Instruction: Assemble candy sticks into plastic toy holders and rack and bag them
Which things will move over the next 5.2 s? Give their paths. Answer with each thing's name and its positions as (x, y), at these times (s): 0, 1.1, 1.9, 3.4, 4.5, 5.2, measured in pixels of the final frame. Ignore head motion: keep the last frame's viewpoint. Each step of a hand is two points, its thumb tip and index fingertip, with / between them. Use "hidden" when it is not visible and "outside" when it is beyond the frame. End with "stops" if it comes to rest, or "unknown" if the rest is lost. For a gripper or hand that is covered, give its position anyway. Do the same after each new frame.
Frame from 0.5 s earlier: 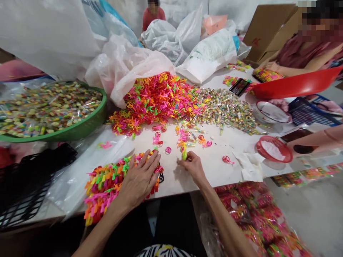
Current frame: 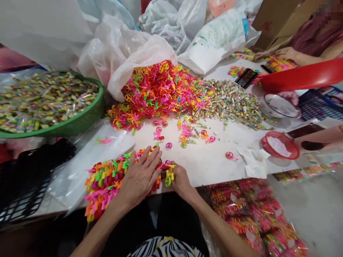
black rack filled with colorful candy toys: (118, 183) (153, 186) (135, 208) (143, 201) stops
clear plastic bag: hidden hidden outside outside outside (153, 103)
left hand: (159, 169)/(164, 153) (113, 184)/(114, 165) outside/(9, 150) unknown
right hand: (165, 174)/(165, 178) (179, 164)/(189, 146) (102, 189)/(117, 172) (31, 191)/(29, 195) (89, 175)/(91, 176) (193, 122)/(197, 128)

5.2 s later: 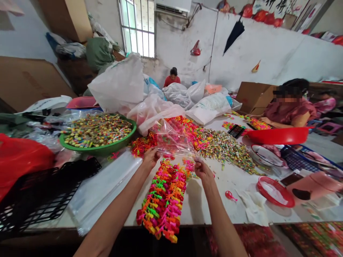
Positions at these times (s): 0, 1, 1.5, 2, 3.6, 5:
black rack filled with colorful candy toys: (163, 198) (157, 233) outside (152, 241) hidden (159, 180)
clear plastic bag: (173, 139) (163, 164) (159, 187) (150, 206) hidden (159, 181)
left hand: (158, 143)/(159, 143) (152, 184)/(152, 195) (145, 207)/(152, 206) unknown
right hand: (197, 154)/(200, 159) (185, 194)/(181, 203) unknown

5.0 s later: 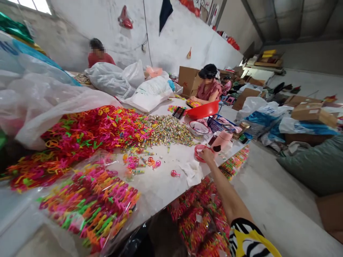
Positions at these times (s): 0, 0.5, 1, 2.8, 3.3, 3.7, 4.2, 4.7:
black rack filled with colorful candy toys: (90, 202) (102, 192) (91, 201) (171, 241) (213, 242) (259, 243) hidden hidden
clear plastic bag: (90, 203) (104, 197) (100, 204) (171, 241) (213, 242) (259, 243) hidden hidden
small white paper label: hidden (183, 174) (63, 196) (220, 248) (245, 240) (259, 235) hidden hidden
bunch of assembled candy toys: hidden hidden hidden hidden hidden (142, 165) (134, 157) (126, 174)
right hand: (200, 151)/(202, 150) (182, 183)/(184, 190) (78, 206)/(65, 201) outside unknown

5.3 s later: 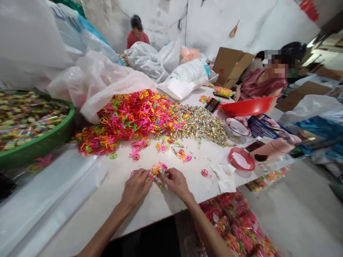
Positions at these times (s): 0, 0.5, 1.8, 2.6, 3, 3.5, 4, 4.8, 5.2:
bunch of assembled candy toys: (158, 173) (147, 184) stops
orange toy holder with red wheel: (182, 154) (176, 159) (163, 159) (154, 183) (155, 185) (153, 185) hidden hidden hidden
pink plastic toy holder: hidden hidden hidden hidden hidden hidden (137, 155) (150, 179) (150, 180)
left hand: (150, 176)/(152, 171) (140, 167)/(140, 163) (157, 152)/(156, 149) (151, 178)/(152, 169) (152, 179)/(152, 170) (153, 177)/(153, 170) (138, 157)/(136, 156) (150, 177)/(150, 176) (150, 176)/(150, 176)
right hand: (167, 172)/(168, 171) (178, 162)/(181, 165) (162, 157)/(164, 159) (158, 176)/(157, 175) (157, 180)/(157, 177) (154, 181)/(154, 177) (181, 148)/(178, 146) (157, 174)/(157, 170) (159, 173)/(159, 172)

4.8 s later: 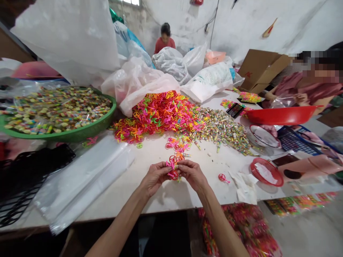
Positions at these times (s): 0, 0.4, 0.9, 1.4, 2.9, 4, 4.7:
green plastic toy holder: hidden hidden hidden hidden (190, 154) (180, 171) (178, 173)
left hand: (174, 168)/(173, 167) (174, 167)/(173, 167) (172, 168)/(170, 169) (171, 168)/(168, 169) (192, 153)/(190, 143) (182, 172)/(181, 163) (182, 173)/(180, 165)
right hand: (179, 167)/(179, 164) (181, 166)/(180, 166) (177, 167)/(178, 168) (174, 167)/(174, 168) (199, 151)/(198, 151) (190, 170)/(187, 170) (188, 170)/(186, 172)

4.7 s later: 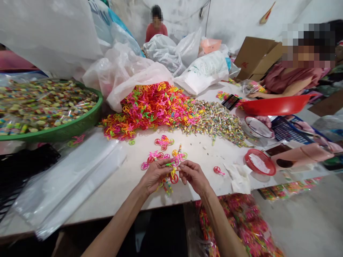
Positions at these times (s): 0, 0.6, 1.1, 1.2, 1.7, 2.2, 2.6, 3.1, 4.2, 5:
handful of candy sticks: hidden hidden hidden hidden hidden (202, 121) (193, 141) (190, 146) (165, 153) (159, 159)
red-orange plastic toy holders: hidden hidden hidden hidden hidden hidden hidden hidden (137, 150) (136, 166)
left hand: (175, 169)/(174, 160) (174, 162)/(173, 155) (173, 164)/(172, 158) (172, 162)/(169, 157) (161, 157)/(161, 149) (152, 159)/(152, 152) (164, 160)/(164, 154) (142, 148)/(144, 142) (144, 150)/(143, 149) (143, 165)/(140, 161)
right hand: (182, 165)/(180, 167) (182, 159)/(180, 162) (179, 159)/(178, 163) (176, 159)/(176, 163) (200, 139)/(199, 140) (197, 120)/(197, 116) (193, 138)/(190, 134) (185, 146)/(187, 144) (160, 153)/(162, 155) (153, 162)/(155, 161)

